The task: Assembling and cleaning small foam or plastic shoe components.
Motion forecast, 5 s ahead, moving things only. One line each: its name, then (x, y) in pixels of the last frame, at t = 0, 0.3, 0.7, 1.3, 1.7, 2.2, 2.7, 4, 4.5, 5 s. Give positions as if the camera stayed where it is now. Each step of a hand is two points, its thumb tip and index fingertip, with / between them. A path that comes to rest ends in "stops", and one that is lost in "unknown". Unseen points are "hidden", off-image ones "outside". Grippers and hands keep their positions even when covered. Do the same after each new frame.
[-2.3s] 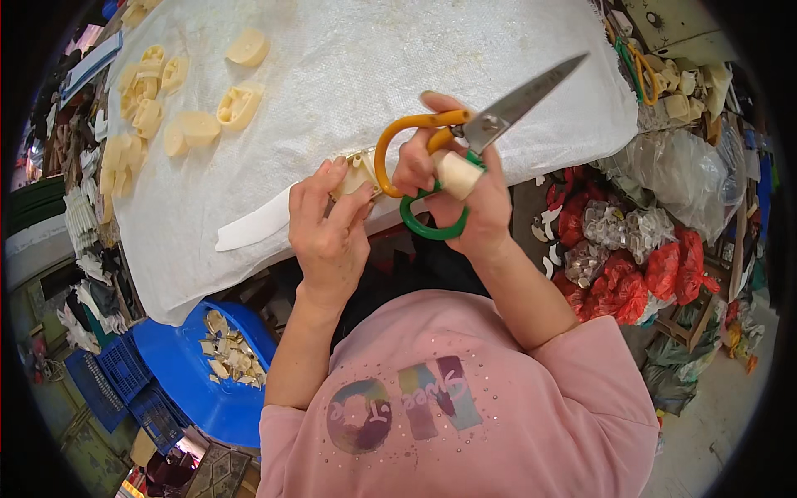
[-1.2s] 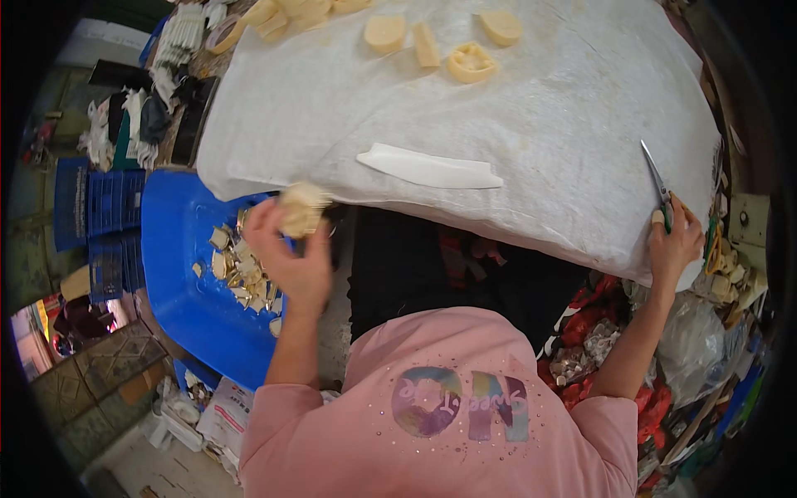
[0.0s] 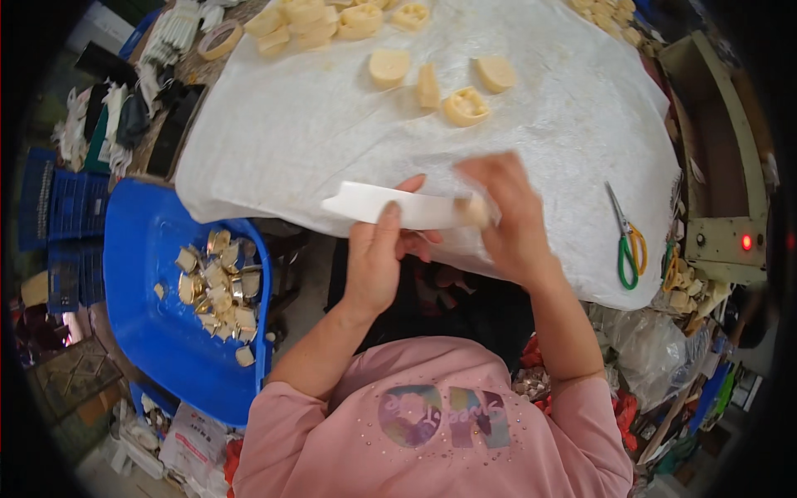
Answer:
white-backed gold strip: (398, 208) (420, 185) (466, 214) (440, 217) (458, 240) (464, 250) (461, 252) hidden (486, 276) (489, 276)
hollow cream plastic heel: (466, 107) (465, 109) (510, 72) (543, 226) (526, 284) (516, 287) (505, 276) (487, 274) (486, 283) (483, 290)
left hand: (393, 203)/(417, 181) (417, 185)/(441, 164) (467, 218)/(479, 197) (423, 212)/(448, 200) (467, 242)/(497, 229) (472, 252)/(506, 234) (470, 256)/(495, 238) (470, 271)/(471, 257) (476, 273)/(498, 278) (494, 284)/(499, 289)
right hand: (466, 209)/(464, 174) (494, 120)/(464, 86) (514, 83)/(509, 58) (547, 246)/(553, 216) (519, 286)/(559, 268) (510, 281)/(544, 278) (506, 277)/(526, 259) (493, 300)/(489, 282) (494, 307)/(495, 286) (496, 312)/(494, 302)

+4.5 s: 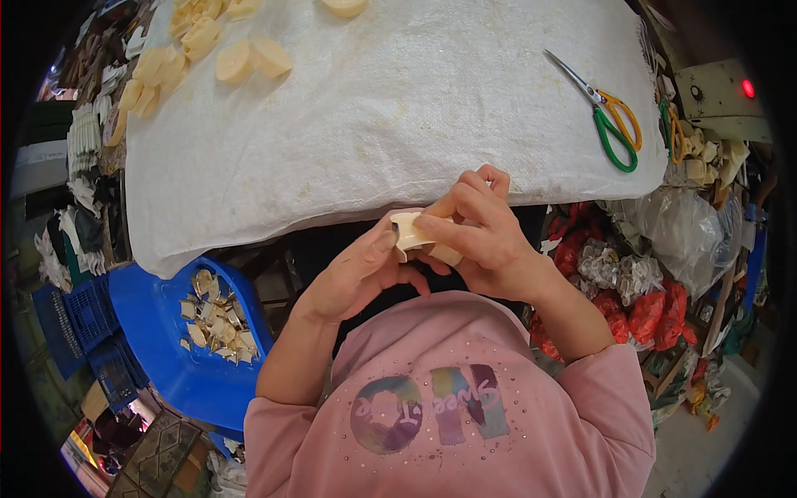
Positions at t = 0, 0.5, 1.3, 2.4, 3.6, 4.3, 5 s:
white-backed gold strip: (405, 224) (407, 223) (411, 222) (420, 225) (443, 196) (446, 207) (443, 206)
hollow cream plastic heel: (413, 230) (412, 240) (422, 237) (432, 245) (410, 218) (427, 236) (425, 240)
left hand: (384, 228)/(433, 218) (409, 232)/(440, 229) (402, 243)/(399, 227) (416, 235)/(413, 229) (404, 236)/(400, 236) (412, 264)/(425, 263) (416, 264)/(416, 265)
right hand: (441, 253)/(416, 234) (445, 259)/(422, 252) (442, 247)/(425, 224) (455, 247)/(435, 232) (442, 260)/(423, 215) (487, 211)/(466, 201) (477, 196)/(459, 197)

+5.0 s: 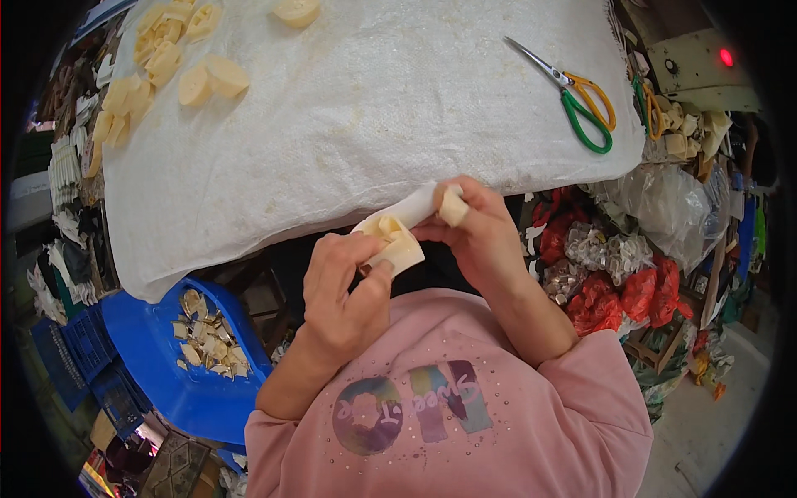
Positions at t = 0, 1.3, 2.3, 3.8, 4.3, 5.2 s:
white-backed gold strip: (407, 209) (411, 214) (416, 216) (392, 241) (392, 202) (386, 219)
hollow cream plastic heel: (391, 245) (405, 239) (418, 239) (417, 249) (398, 231) (385, 253)
left hand: (386, 270)/(384, 272) (400, 254)/(392, 264) (411, 238)/(403, 227) (406, 238)/(395, 232) (399, 263)/(392, 259) (344, 224)/(379, 187)
right hand: (442, 195)/(424, 198) (409, 261)/(385, 190) (434, 222)/(431, 212) (426, 227)/(430, 223) (417, 243)/(401, 172) (397, 286)/(389, 206)

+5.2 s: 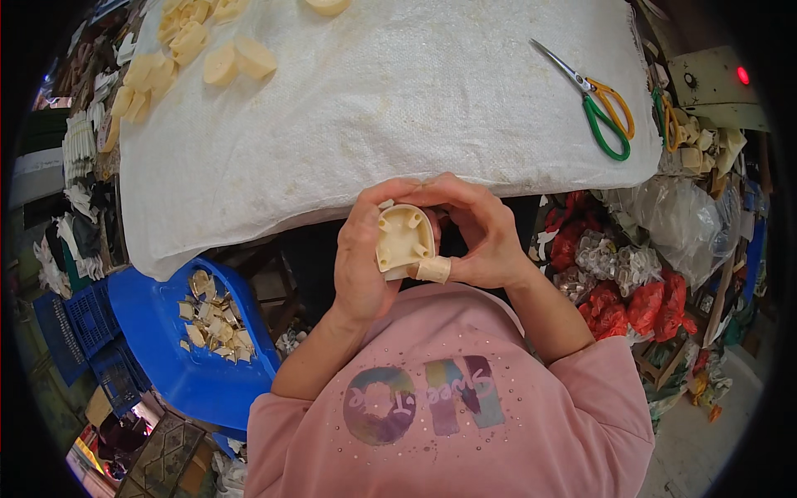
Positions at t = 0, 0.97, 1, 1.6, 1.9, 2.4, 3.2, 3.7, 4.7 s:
white-backed gold strip: (408, 207) (405, 203) (405, 204) (402, 197) (401, 194) (399, 201) (398, 204) (421, 201) (427, 171)
hollow cream plastic heel: (405, 240) (407, 232) (408, 234) (405, 232) (417, 230) (411, 234) (401, 217) (424, 231) (419, 210)
left hand: (366, 208)/(402, 175) (386, 207)/(383, 165) (380, 206)/(378, 162) (377, 200)/(391, 189) (400, 233)/(396, 165) (407, 246)/(382, 171) (418, 272)/(356, 159) (420, 248)/(413, 191) (428, 220)/(423, 181)
right hand: (414, 274)/(412, 193) (413, 226)/(393, 194) (414, 227)/(394, 190) (416, 230)/(395, 191) (434, 185)/(406, 190) (427, 202)/(400, 189) (406, 241)/(413, 182) (436, 192)/(429, 199) (441, 190)/(418, 158)

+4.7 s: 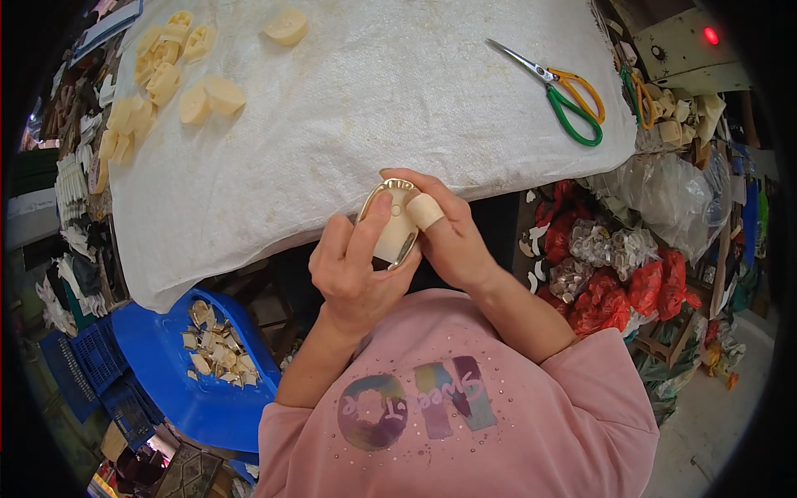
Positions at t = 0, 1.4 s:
white-backed gold strip: (394, 186) (384, 227)
hollow cream plastic heel: (390, 224) (408, 233)
left hand: (402, 232)/(387, 196) (393, 245)/(382, 245)
right hand: (409, 202)/(385, 174) (408, 190)/(394, 199)

